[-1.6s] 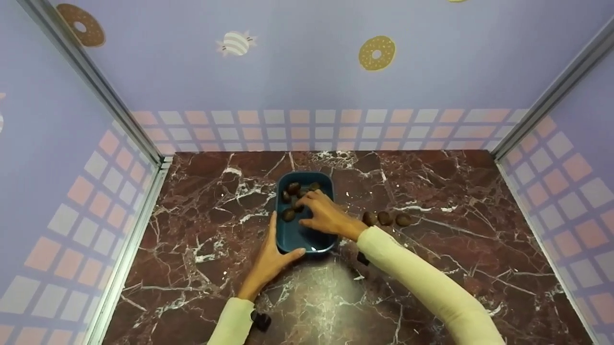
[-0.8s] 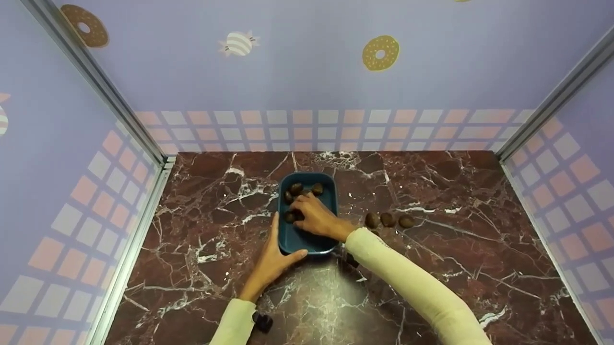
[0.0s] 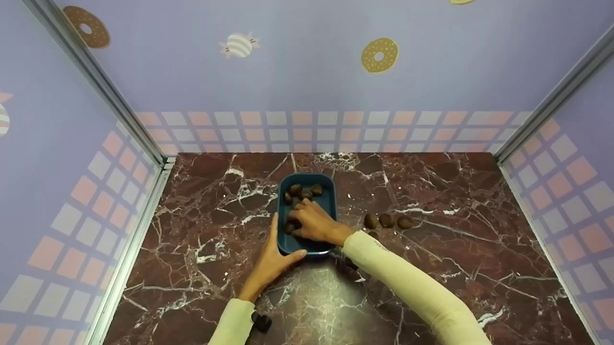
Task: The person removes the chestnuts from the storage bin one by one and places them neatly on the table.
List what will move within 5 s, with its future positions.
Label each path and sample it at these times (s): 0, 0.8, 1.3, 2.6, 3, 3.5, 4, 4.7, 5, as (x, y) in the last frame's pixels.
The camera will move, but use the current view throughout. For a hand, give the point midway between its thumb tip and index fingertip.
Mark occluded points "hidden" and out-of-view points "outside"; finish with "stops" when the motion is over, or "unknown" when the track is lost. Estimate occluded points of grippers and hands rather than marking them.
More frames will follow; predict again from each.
brown chestnut: (290, 227) (305, 224) (320, 223) (371, 226) (382, 233) (389, 239) stops
right hand: (286, 224) (300, 220) (316, 219) (367, 223) (379, 229) (385, 235) (386, 236) (386, 234) (383, 229)

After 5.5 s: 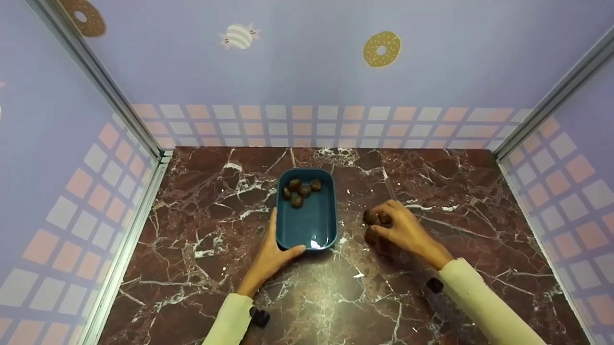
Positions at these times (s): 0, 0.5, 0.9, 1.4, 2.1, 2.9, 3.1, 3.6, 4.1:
brown chestnut: (305, 190) (305, 190) (305, 190) (305, 190) (304, 191) (305, 199) (306, 201) (315, 204) (336, 209)
right hand: (368, 216) (346, 207) (332, 201) (314, 194) (301, 189) (303, 197) (303, 198) (313, 202) (333, 209)

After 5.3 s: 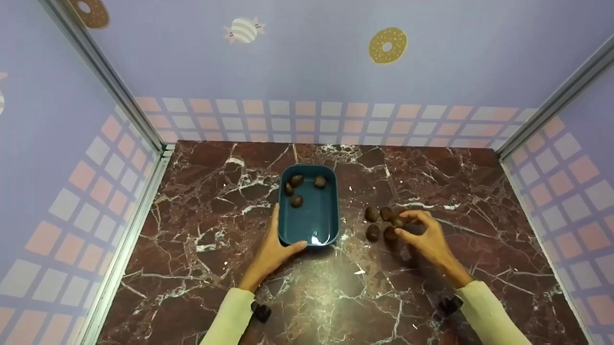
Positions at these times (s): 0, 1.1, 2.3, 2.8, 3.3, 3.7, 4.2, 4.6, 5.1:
brown chestnut: (398, 221) (408, 231) stops
right hand: (395, 220) (405, 227) (398, 210) (368, 199) (344, 194) (332, 195) (318, 194) (306, 194) (298, 198)

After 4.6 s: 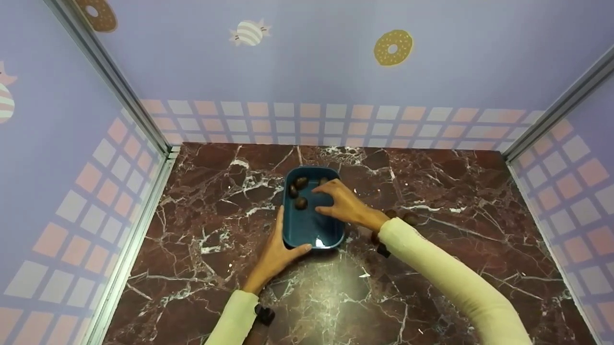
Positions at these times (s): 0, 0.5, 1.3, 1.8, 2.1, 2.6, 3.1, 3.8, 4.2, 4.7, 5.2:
brown chestnut: (300, 203) (300, 203) (295, 208) (294, 213) (298, 210) (314, 203) (335, 202) (358, 201) (366, 199) (372, 197) (375, 201)
right hand: (311, 196) (303, 200) (294, 207) (292, 211) (294, 207) (310, 202) (332, 199) (355, 200) (363, 197) (370, 194) (374, 194)

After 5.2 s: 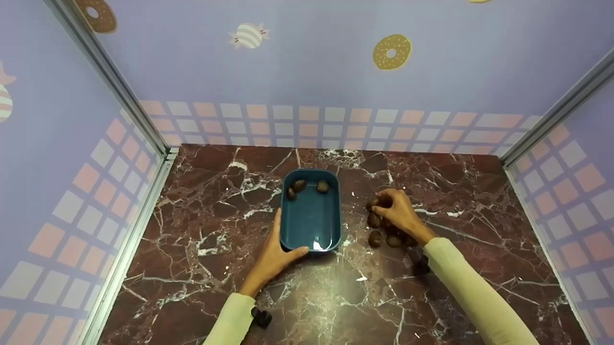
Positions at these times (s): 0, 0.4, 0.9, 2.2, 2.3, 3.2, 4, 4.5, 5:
brown chestnut: (298, 185) (298, 185) (298, 185) (298, 185) (298, 185) (298, 186) (298, 191) (298, 196) (300, 203)
right hand: (372, 198) (371, 198) (368, 193) (315, 188) (312, 188) (295, 187) (297, 191) (296, 192) (298, 202)

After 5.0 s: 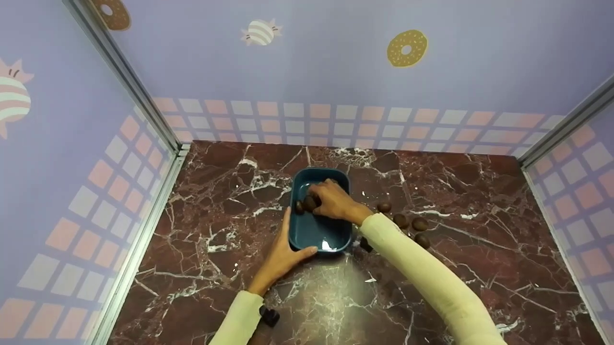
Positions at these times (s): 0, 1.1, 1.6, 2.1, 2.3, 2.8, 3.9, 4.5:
brown chestnut: (310, 202) (341, 204) (358, 202) (378, 200) (385, 199) (396, 201) (398, 205) (399, 205)
right hand: (308, 200) (337, 201) (354, 201) (374, 198) (381, 197) (392, 197) (397, 193) (377, 191)

